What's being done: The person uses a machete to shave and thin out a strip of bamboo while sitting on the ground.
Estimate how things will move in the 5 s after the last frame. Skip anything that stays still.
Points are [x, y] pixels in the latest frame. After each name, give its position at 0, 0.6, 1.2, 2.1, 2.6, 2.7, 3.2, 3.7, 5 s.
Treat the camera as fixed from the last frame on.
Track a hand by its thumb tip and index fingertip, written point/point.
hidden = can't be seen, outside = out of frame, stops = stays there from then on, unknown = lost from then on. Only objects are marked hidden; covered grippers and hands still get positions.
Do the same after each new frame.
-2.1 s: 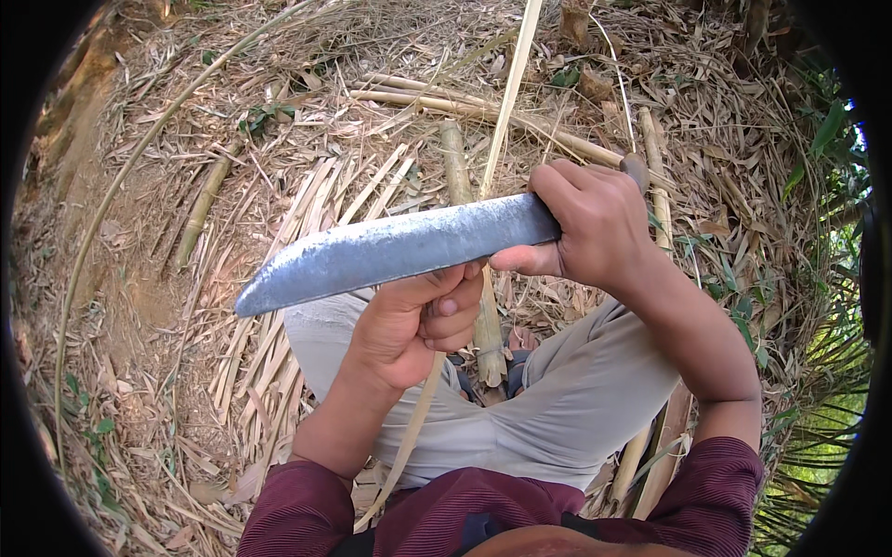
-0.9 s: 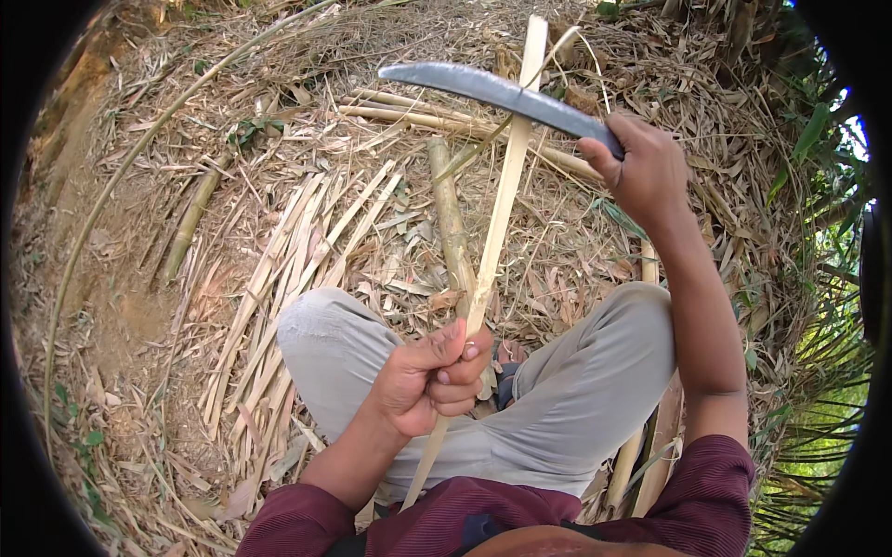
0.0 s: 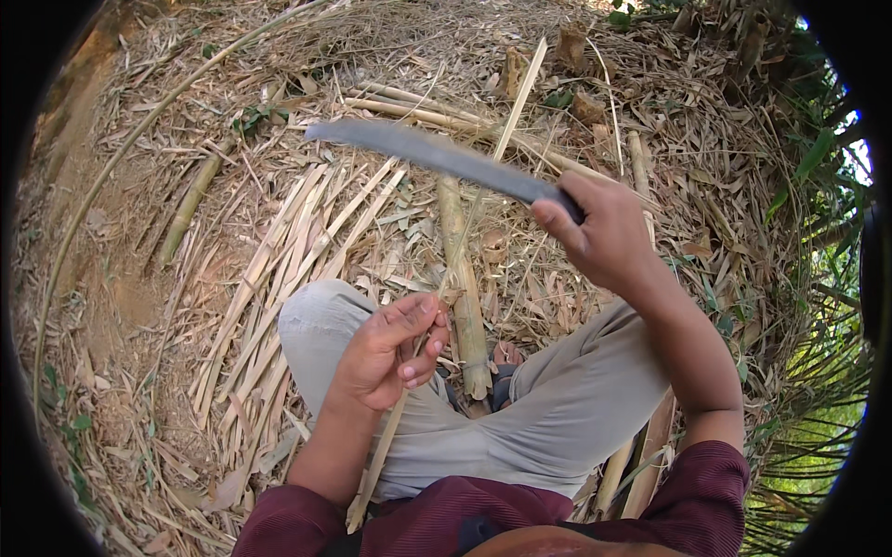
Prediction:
steel machete with wooden handle: [471, 167] [434, 279] [473, 250] [451, 270] [518, 137] [666, 97] [459, 292] [496, 205] [588, 147]
long thin bamboo strip: [449, 285] [478, 247] [468, 219] [514, 238] [494, 291] [483, 297] [494, 256] [475, 292] [513, 272]
left hand: [425, 300]/[438, 316] [461, 295]/[472, 300] [456, 279]/[472, 294] [503, 287]/[513, 301] [486, 309]/[490, 321] [471, 332]/[472, 346] [487, 302]/[488, 292] [477, 315]/[476, 307] [470, 244]/[524, 286]
right hand: [527, 213]/[569, 215] [484, 316]/[548, 264] [517, 269]/[577, 210] [506, 308]/[567, 256] [569, 183]/[617, 200] [662, 120]/[672, 171] [495, 324]/[551, 279] [539, 238]/[588, 221] [552, 191]/[567, 214]

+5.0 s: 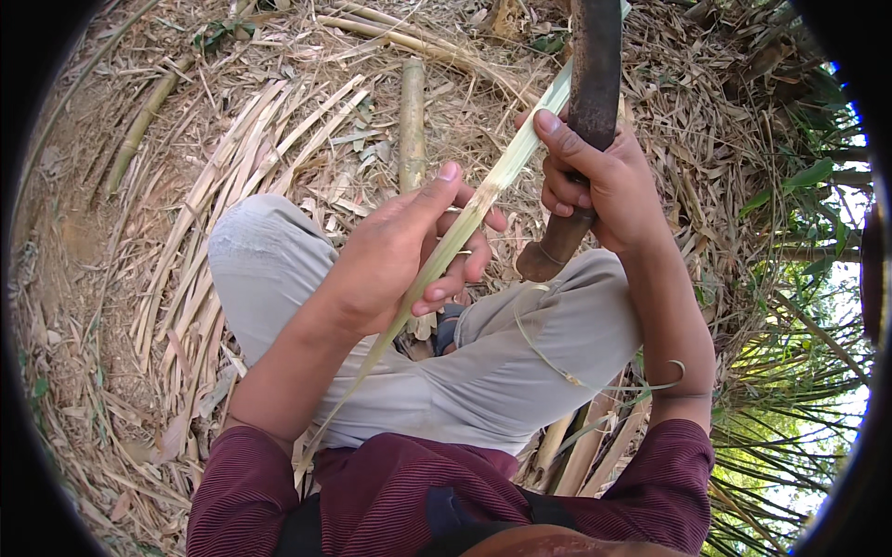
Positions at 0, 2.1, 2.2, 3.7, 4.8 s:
steel machete with wooden handle: [595, 77] [612, 110] [614, 111] [443, 146] [543, 72]
long thin bamboo strip: [481, 202] [468, 224] [467, 229] [449, 204] [454, 211]
left hand: [432, 162]/[491, 220] [410, 278]/[438, 310] [406, 284]/[432, 320] [417, 270]/[419, 307] [388, 310]/[388, 346]
right hand: [544, 115]/[555, 146] [556, 127]/[565, 153] [558, 127]/[567, 153] [494, 226]/[540, 224] [575, 140]/[571, 190]

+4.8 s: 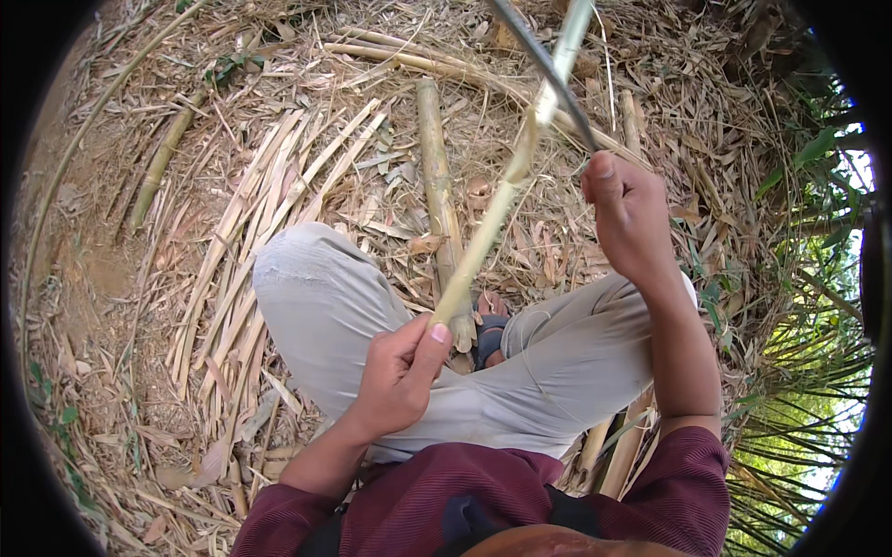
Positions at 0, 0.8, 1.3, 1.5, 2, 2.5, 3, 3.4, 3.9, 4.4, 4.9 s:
steel machete with wooden handle: [557, 86] [571, 98] [448, 257] [451, 248] [537, 128] [531, 106] [566, 68] [648, 64] [645, 80] [650, 64] [442, 229]
long thin bamboo strip: [491, 226] [493, 190] [502, 210] [499, 205] [464, 239] [465, 250] [485, 255] [466, 246] [489, 237] [497, 207] [494, 216]
left hand: [437, 324]/[438, 358] [488, 205]/[505, 245] [482, 263]/[496, 270] [490, 257]/[498, 284] [458, 284]/[468, 310] [444, 285]/[450, 324] [445, 324]/[442, 357] [433, 299]/[437, 334] [455, 277]/[468, 292] [507, 180]/[513, 209] [486, 180]/[492, 192]
right hand: [595, 149]/[595, 195] [552, 192]/[551, 206] [487, 289]/[551, 237] [495, 271]/[556, 226] [559, 184]/[605, 184] [562, 138]/[604, 163] [596, 95]/[623, 126] [649, 82]/[622, 117] [605, 88]/[605, 109] [634, 84]/[600, 125] [495, 262]/[544, 205]

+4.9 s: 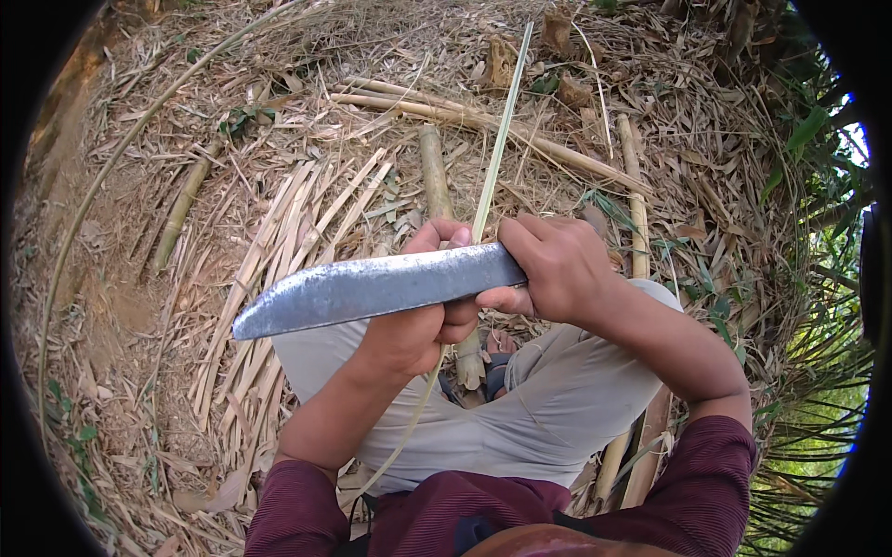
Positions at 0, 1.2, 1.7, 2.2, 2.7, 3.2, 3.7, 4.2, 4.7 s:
steel machete with wooden handle: [425, 278] [450, 236] [427, 287] [416, 307] [451, 243] [574, 116] [431, 278] [544, 149] [455, 191]
long thin bamboo strip: [467, 265] [456, 284] [447, 304] [448, 309] [444, 288] [451, 312] [434, 299] [438, 282] [462, 295]
left hand: [457, 233]/[465, 242] [453, 255]/[469, 257] [427, 255]/[452, 265] [432, 275]/[453, 294] [430, 259]/[468, 282] [441, 284]/[462, 309] [439, 265]/[453, 291] [424, 262]/[427, 303] [450, 311]/[459, 359]
right hand: [472, 305]/[520, 249] [496, 262]/[538, 243] [472, 305]/[517, 262] [455, 333]/[501, 283] [485, 276]/[540, 243] [585, 162]/[596, 205] [471, 300]/[529, 259] [546, 222]/[563, 244] [517, 228]/[565, 227]

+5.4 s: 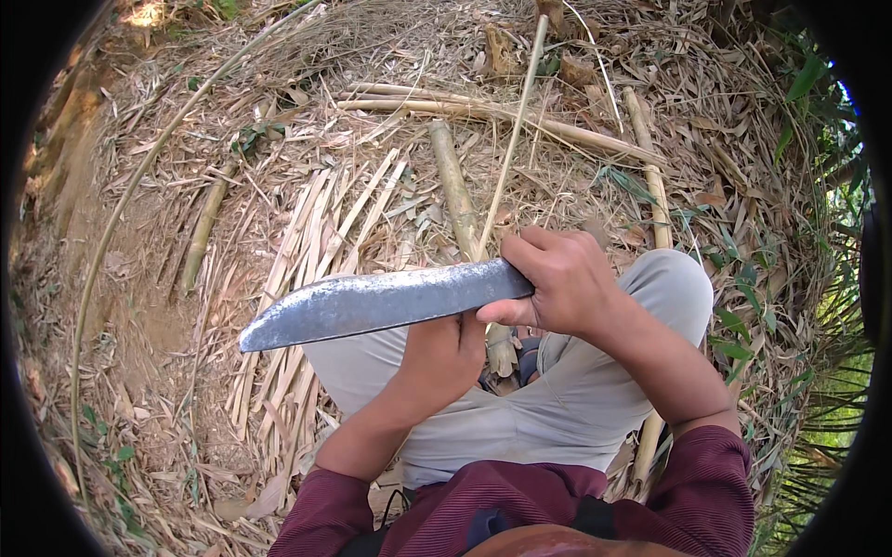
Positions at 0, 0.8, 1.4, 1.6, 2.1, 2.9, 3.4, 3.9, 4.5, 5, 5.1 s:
steel machete with wooden handle: [432, 292] [585, 116] [438, 282] [429, 299] [564, 127] [435, 317] [448, 323] [449, 337] [478, 200] [438, 331] [441, 314]
long thin bamboo strip: [478, 258] [489, 349] [449, 274] [462, 271] [457, 279] [483, 277] [484, 286] [479, 292] [471, 305] [468, 290] [465, 277]
left hand: [481, 299]/[488, 293] [474, 373]/[473, 381] [451, 289]/[460, 322] [463, 301]/[470, 329] [446, 280]/[470, 306] [468, 314]/[473, 334] [474, 328]/[484, 338] [470, 341]/[475, 357] [464, 335]/[475, 360] [463, 334]/[471, 344] [460, 329]/[469, 348]
right hand: [475, 321]/[529, 263] [589, 149]/[624, 179] [468, 303]/[514, 266] [466, 321]/[516, 276] [575, 184]/[555, 221] [466, 344]/[532, 289] [476, 343]/[534, 296] [479, 356]/[536, 295] [507, 270]/[552, 269] [467, 344]/[521, 289] [475, 324]/[531, 274]

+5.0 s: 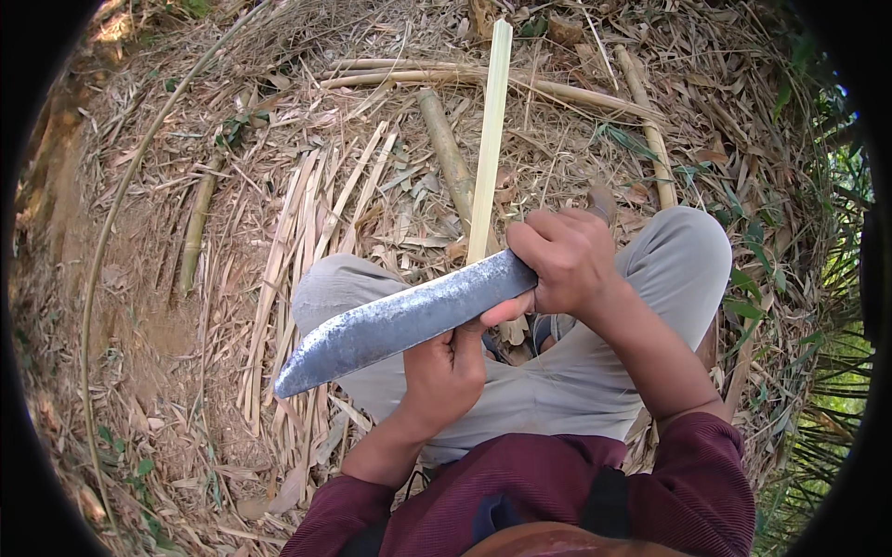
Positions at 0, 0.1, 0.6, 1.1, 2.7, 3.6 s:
steel machete with wooden handle: [446, 304] [448, 285] [612, 71] [597, 92] [413, 297] [466, 295]
long thin bamboo strip: [475, 258] [472, 244] [424, 327] [473, 263] [452, 244] [498, 243]
left hand: [474, 305]/[483, 315] [471, 301]/[481, 320] [425, 354]/[436, 375] [451, 293]/[467, 304] [422, 240]/[457, 270] [486, 289]/[496, 321]
right hand: [479, 316]/[532, 252] [485, 294]/[541, 236] [604, 94]/[596, 151] [526, 119]/[524, 146] [458, 320]/[511, 261] [506, 307]/[562, 234]

